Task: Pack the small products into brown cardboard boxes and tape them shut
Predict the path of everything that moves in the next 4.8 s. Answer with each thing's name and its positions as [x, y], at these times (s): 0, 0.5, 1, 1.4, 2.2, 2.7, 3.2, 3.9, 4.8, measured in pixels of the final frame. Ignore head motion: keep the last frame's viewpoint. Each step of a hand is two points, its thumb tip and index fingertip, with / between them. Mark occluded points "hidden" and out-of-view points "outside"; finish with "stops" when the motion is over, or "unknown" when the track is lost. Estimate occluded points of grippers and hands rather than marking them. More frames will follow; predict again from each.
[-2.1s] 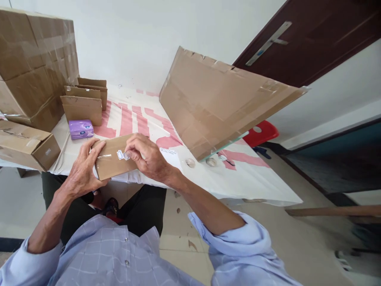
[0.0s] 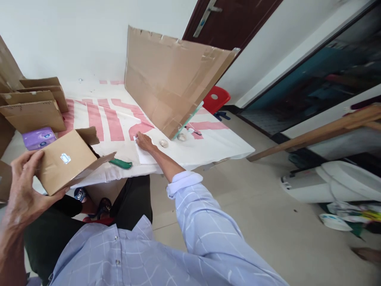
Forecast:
empty small brown cardboard box: [68, 161] [74, 167] [69, 174] stops
small white sticker: [65, 158] [74, 164] [74, 170] [76, 170] [74, 167] [77, 169] stops
left hand: [65, 182]/[46, 149] [70, 189]/[53, 157] [70, 194]/[53, 161] [71, 194]/[54, 162] [69, 194]/[52, 161] [71, 195]/[55, 162] [72, 196]/[56, 163] [72, 194]/[53, 162] [71, 195]/[53, 163]
right hand: [138, 140]/[136, 138] [87, 151]/[77, 152] [75, 165]/[73, 168] [74, 164]/[75, 169] [77, 162]/[74, 168] [80, 161]/[76, 168] [81, 161]/[77, 168] [77, 162]/[72, 169] [76, 162]/[77, 167]

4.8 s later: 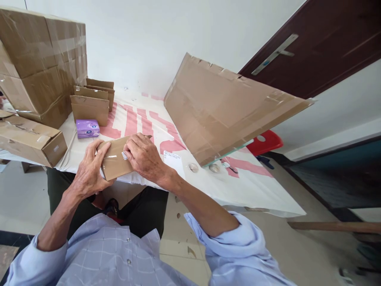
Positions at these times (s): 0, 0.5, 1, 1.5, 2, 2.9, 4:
empty small brown cardboard box: [117, 159] [118, 158] [118, 158] [118, 158] [119, 155] [121, 148] [123, 146]
small white sticker: [124, 156] [125, 155] [124, 155] [124, 157] [128, 156] [177, 153] [171, 152]
left hand: [112, 175]/[112, 143] [111, 174]/[112, 143] [112, 174]/[112, 143] [111, 174]/[111, 143] [110, 173]/[110, 141] [112, 165]/[113, 133] [115, 165]/[115, 131]
right hand: [126, 149]/[124, 154] [127, 149]/[125, 155] [125, 149]/[125, 156] [125, 150]/[125, 158] [132, 152]/[132, 158] [180, 154]/[179, 155] [172, 153]/[170, 151]

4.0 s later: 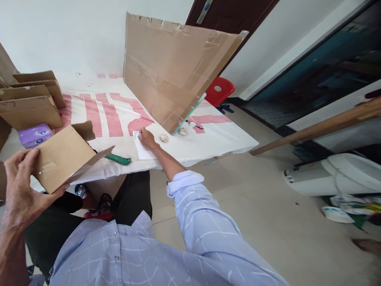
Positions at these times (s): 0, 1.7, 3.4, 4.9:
empty small brown cardboard box: [65, 157] [67, 187] hidden [50, 145]
right hand: [140, 136]/[138, 135] [91, 202]/[86, 154] [113, 166]/[112, 162] [113, 163]/[112, 158]

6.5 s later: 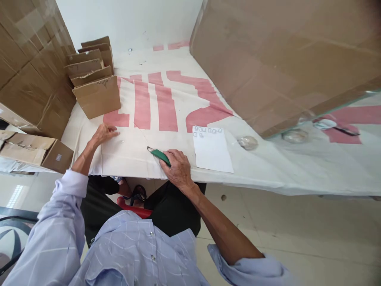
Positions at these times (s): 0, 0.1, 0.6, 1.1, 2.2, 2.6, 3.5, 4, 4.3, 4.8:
taped brown cardboard box: [37, 153] [37, 153] [37, 153] [37, 153] [37, 153] [37, 153] [50, 158] [53, 155] [69, 158] [94, 154]
green utility knife: [160, 156] [159, 155] [159, 155] hidden [154, 156] [158, 160] [158, 158] [158, 159] [158, 155] [135, 146]
left hand: [119, 138]/[116, 135] [120, 144]/[118, 140] [127, 143]/[126, 145] [143, 167]/[145, 162] [130, 170]/[131, 167] [95, 165]/[97, 157] [49, 155]/[43, 149] [32, 148]/[25, 146] [40, 159]/[36, 155] [67, 169]/[62, 157]
right hand: [161, 160]/[161, 154] [161, 160]/[161, 154] [161, 156]/[159, 151] [146, 167]/[144, 162] [160, 157]/[158, 155] [159, 162]/[159, 159] [158, 163]/[159, 158] [159, 162]/[159, 158] [160, 160]/[159, 156] [136, 149]/[136, 145]

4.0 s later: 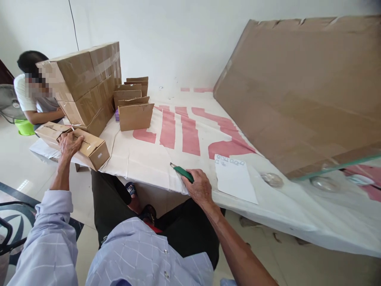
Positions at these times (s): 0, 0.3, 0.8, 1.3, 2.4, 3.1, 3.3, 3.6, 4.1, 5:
taped brown cardboard box: [88, 149] [100, 154] [125, 154] [146, 163] [151, 165] [151, 164] [153, 164] [153, 164] [152, 163] [149, 165]
green utility knife: [182, 172] [183, 169] [167, 152] [181, 154] [163, 152] [179, 153] [198, 151] [205, 157] hidden hidden
left hand: [83, 136]/[77, 134] [88, 145]/[83, 142] [111, 155]/[105, 147] [130, 173]/[125, 160] [136, 174]/[132, 158] [136, 173]/[133, 157] [136, 174]/[134, 156] [136, 174]/[134, 150] [139, 167]/[137, 150] [133, 159]/[133, 155]
right hand: [183, 176]/[183, 172] [185, 173]/[184, 170] [170, 153]/[167, 153] [185, 157]/[180, 157] [167, 151]/[164, 153] [183, 153]/[184, 153] [201, 150]/[200, 150] [203, 159]/[201, 155] [187, 157]/[180, 154] [179, 155]/[174, 153]

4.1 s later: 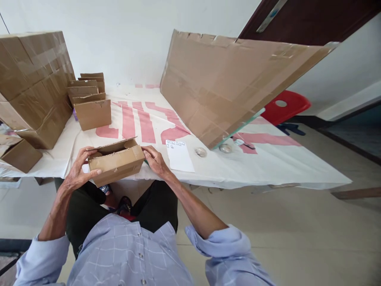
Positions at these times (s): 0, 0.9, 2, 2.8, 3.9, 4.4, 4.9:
pink wet wipes pack with white lid: hidden hidden [112, 166] [112, 166] [113, 168] [114, 168] [117, 151]
left hand: [102, 170]/[98, 153] [95, 162]/[95, 159] unknown
right hand: [143, 151]/[138, 149] [136, 151]/[133, 149] [122, 171]/[125, 172] [123, 167]/[121, 168] unknown

